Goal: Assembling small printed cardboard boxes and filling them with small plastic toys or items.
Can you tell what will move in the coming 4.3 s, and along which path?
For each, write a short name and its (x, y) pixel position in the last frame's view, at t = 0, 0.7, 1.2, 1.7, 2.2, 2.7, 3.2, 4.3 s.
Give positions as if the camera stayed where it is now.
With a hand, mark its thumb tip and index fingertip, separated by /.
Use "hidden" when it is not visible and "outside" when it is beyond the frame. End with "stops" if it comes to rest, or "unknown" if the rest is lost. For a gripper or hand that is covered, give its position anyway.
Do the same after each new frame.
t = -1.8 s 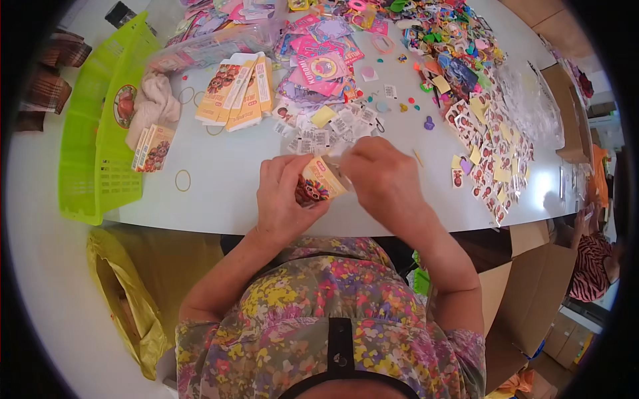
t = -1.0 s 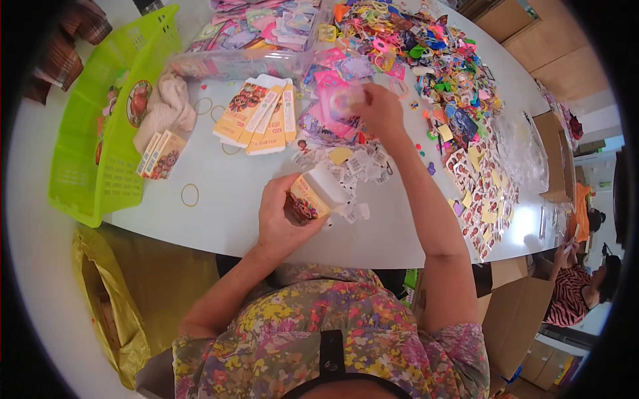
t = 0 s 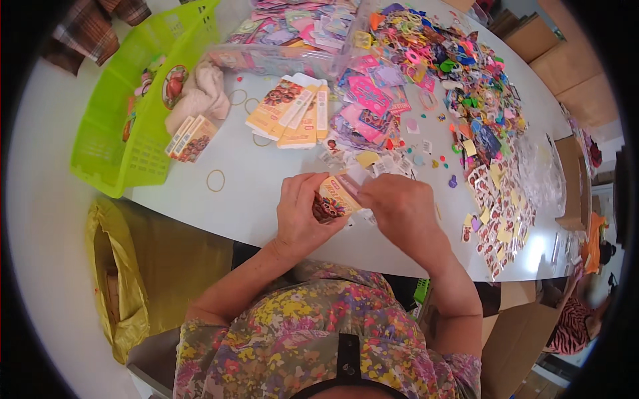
yellow printed cardboard box: (334, 199) (280, 193) (314, 195) (320, 206) (320, 197) (321, 196) (342, 201) (346, 211)
pink card with round emblem: (350, 185) (275, 189) (317, 191) (329, 199) (329, 192) (331, 192) hidden hidden
white mini skateboard keychain: hidden hidden hidden hidden (441, 100) (434, 103) (433, 146) (366, 199)
left hand: (339, 212)/(326, 175) (291, 210)/(256, 177) (327, 219)/(303, 175) (330, 228)/(313, 184) (330, 223)/(313, 178) (330, 220)/(313, 177) (351, 218)/(334, 180) (356, 228)/(339, 185)
right hand: (362, 197)/(372, 197) (300, 153)/(300, 120) (363, 184)/(361, 166) (411, 83)/(414, 71) (444, 114)/(441, 106) (428, 94)/(427, 92) (454, 118)/(442, 119) (411, 180)/(404, 181)

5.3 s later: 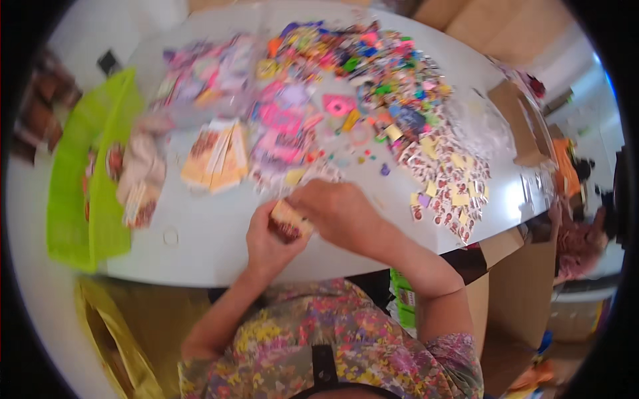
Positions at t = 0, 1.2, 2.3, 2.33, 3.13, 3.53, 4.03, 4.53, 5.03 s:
yellow printed cardboard box: (288, 221) (309, 226) (316, 230) (320, 230) (316, 271) (314, 273) (313, 264) (208, 215) (154, 206)
left hand: (306, 234)/(280, 204) (339, 243)/(318, 205) (324, 240)/(296, 207) (321, 243)/(296, 210) (306, 273)/(300, 251) (304, 258)/(301, 251) (310, 271)/(306, 258) (208, 233)/(189, 212) (152, 213)/(135, 197)
right hand: (305, 211)/(296, 204) (357, 236)/(358, 224) (324, 231)/(318, 213) (327, 230)/(321, 211) (329, 250)/(325, 241) (329, 255)/(324, 250) (333, 261)/(328, 252) (330, 251)/(324, 226) (300, 251)/(287, 235)

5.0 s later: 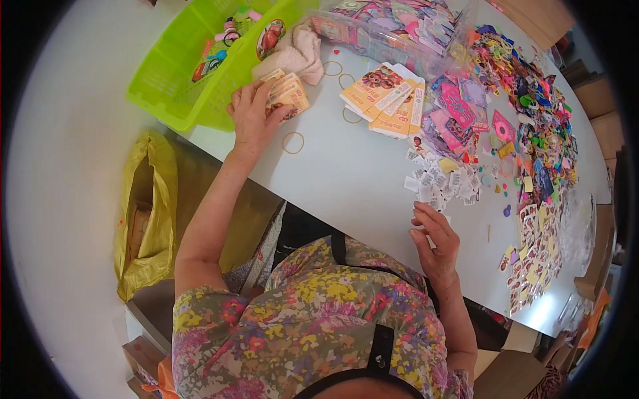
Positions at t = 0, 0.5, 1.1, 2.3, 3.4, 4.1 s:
yellow printed cardboard box: (377, 91) (383, 87) (404, 109) (422, 235) (421, 262) (418, 270)
left hand: (282, 108)/(274, 84) (358, 110)/(358, 75) (388, 118)/(381, 107) (422, 244)/(418, 196) (431, 234)/(434, 229) (418, 256)/(428, 251)
right hand: (413, 232)/(414, 211) (399, 236)/(401, 222) (438, 192)/(437, 180) (435, 240)/(452, 219) (441, 248)/(440, 244) (430, 270)/(435, 261)

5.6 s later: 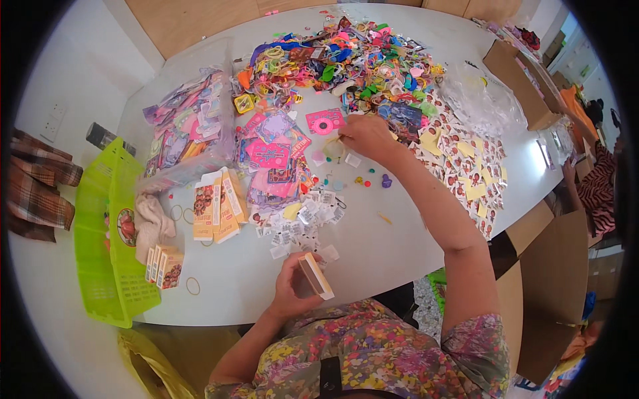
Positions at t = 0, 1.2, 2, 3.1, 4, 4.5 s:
yellow printed cardboard box: (315, 277) (313, 254) (315, 253) (289, 271) (290, 269) (315, 249)
yellow and black mini skateboard: (340, 143) (337, 224) (324, 245) hidden hidden hidden
small yellow-backed sticker: (292, 210) (292, 210) (292, 210) (290, 211) (317, 196) (316, 236)
left hand: (326, 297)/(309, 254) (333, 265)/(301, 235) (333, 263)/(300, 236) (307, 284)/(273, 259) (307, 281)/(272, 257) (326, 258)/(297, 234)
right hand: (346, 136)/(348, 136) (341, 218)/(342, 208) (333, 242)/(328, 231) (304, 207)/(298, 202) (329, 192)/(325, 190) (332, 234)/(328, 229)

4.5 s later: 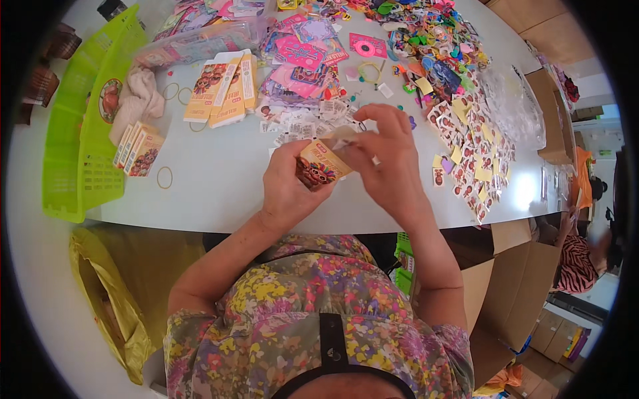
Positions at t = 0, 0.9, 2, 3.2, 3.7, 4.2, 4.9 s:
yellow printed cardboard box: (321, 165) (296, 163) (300, 164) (284, 160) (274, 169) (275, 167) (278, 163)
bright pink card with star logo: (301, 53) (296, 50) hidden (285, 158) (298, 180) (288, 170) (276, 165)
dark blue printed card: (308, 75) (308, 77) (318, 147) (292, 155) (287, 159) (282, 164) (287, 153)
left hand: (329, 179)/(307, 143) (309, 177)/(277, 140) (310, 172)/(287, 138) (302, 169)/(267, 144) (291, 170)/(264, 154) (297, 169)/(266, 151) (298, 167)/(267, 147)
right hand: (353, 151)/(352, 143) (309, 64)/(315, 52) (352, 147)/(351, 148) (346, 182)/(328, 167) (346, 214)/(329, 197) (334, 187)/(319, 174) (314, 167)/(305, 156)

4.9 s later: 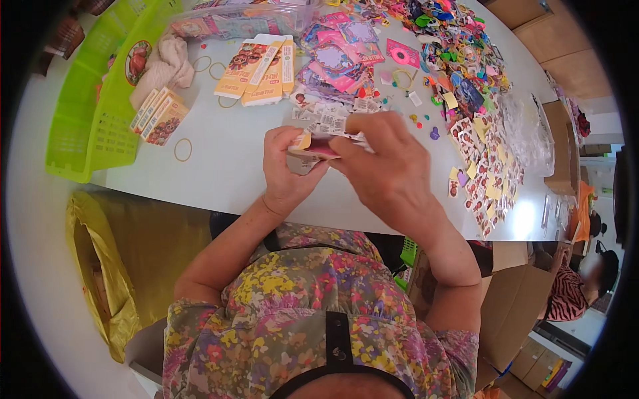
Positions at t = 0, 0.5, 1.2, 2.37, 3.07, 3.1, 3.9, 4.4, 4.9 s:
yellow printed cardboard box: (308, 151) (315, 145) (339, 213) (339, 220) (341, 221) (342, 222) (332, 232) (322, 228) (325, 212)
bright pink card with star logo: (321, 149) hidden hidden hidden hidden hidden (357, 227) (346, 239) (370, 237)
dark blue printed card: (318, 142) (323, 135) (340, 190) (334, 200) (345, 207) (345, 210) hidden hidden hidden
left hand: (324, 159)/(301, 132) (332, 160)/(307, 127) (330, 226)/(330, 177) (325, 227)/(329, 189) (335, 242)/(330, 179) (335, 242)/(333, 180) (339, 274)/(354, 221) (330, 281)/(351, 225) (336, 255)/(352, 197)
right hand: (350, 159)/(346, 146) (342, 141)/(342, 136) (351, 194)/(348, 189) (348, 199)/(348, 194) (365, 213)/(364, 202) (366, 215)/(364, 205) (380, 233)/(381, 227) (375, 239)/(372, 231) (398, 234)/(402, 234)

